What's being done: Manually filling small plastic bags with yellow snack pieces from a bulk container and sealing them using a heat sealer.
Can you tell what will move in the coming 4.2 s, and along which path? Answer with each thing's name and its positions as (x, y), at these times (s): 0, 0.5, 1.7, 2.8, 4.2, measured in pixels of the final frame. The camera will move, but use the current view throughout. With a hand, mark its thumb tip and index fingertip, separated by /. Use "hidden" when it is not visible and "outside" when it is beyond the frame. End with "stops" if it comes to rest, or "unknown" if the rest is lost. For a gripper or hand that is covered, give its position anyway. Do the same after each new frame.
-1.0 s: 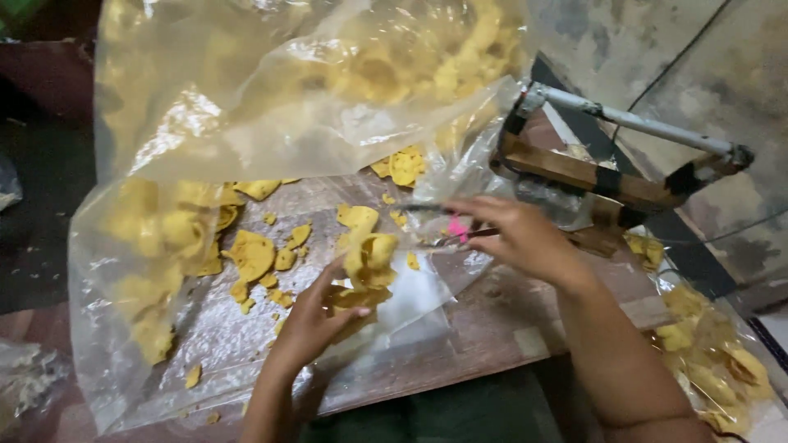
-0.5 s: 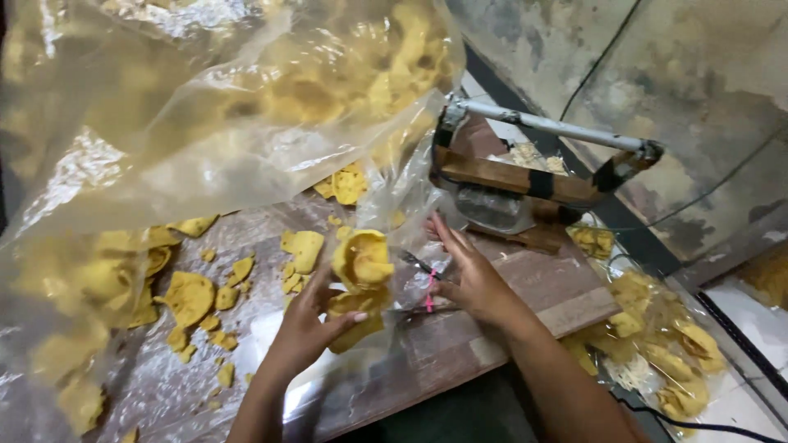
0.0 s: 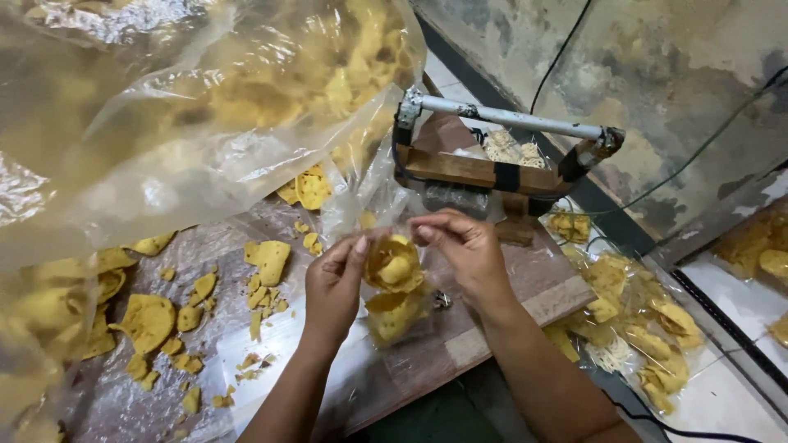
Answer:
small clear bag filled with yellow snacks: (395, 287) (436, 246) (478, 186) (458, 277) hidden
left hand: (363, 239)/(382, 232) (398, 199)/(397, 168) (449, 120)/(446, 126) (436, 250)/(436, 251) (303, 362)/(305, 355)
right hand: (419, 231)/(415, 220) (478, 190)/(474, 173) (541, 139)/(537, 144) (482, 236)/(483, 246) (395, 351)/(399, 353)

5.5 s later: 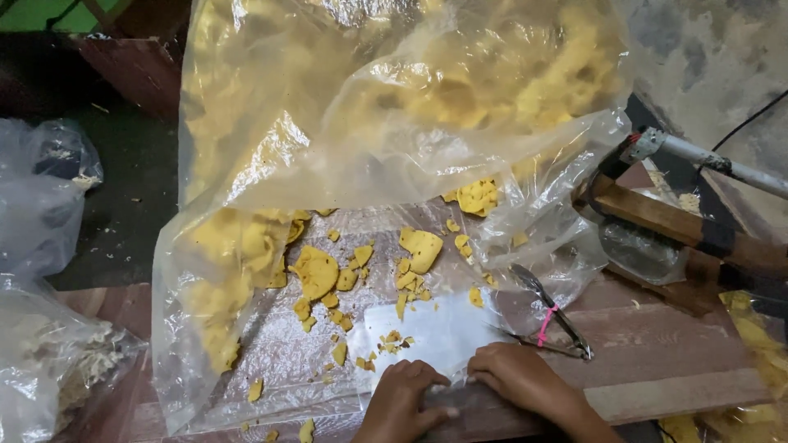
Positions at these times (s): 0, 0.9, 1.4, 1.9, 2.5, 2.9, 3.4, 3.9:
metal tongs with pink band: (545, 325) (545, 325) (545, 325) (538, 329) (273, 288) (191, 215) (288, 231) (389, 248)
small empty clear plastic bag: (446, 375) (385, 342) (383, 341) (316, 367) (242, 442) (240, 430) (254, 437) (314, 328)
bunch of yellow snack pieces: (261, 236) (261, 236) (261, 236) (261, 236) (261, 236) (283, 223) (319, 240) (372, 238)
left hand: (459, 414)/(449, 385) (336, 309)/(344, 328) (388, 331)/(369, 294) (294, 328)/(300, 318) (214, 419)/(217, 416) outside/(211, 423) (214, 427)/(227, 409) (289, 309)/(302, 301)
right hand: (474, 376)/(474, 382) (416, 281)/(414, 285) (392, 311)/(374, 284) (509, 349)/(551, 279) (323, 306)/(276, 283) (231, 237)/(201, 201) (268, 331)/(253, 254) (374, 273)/(381, 223)

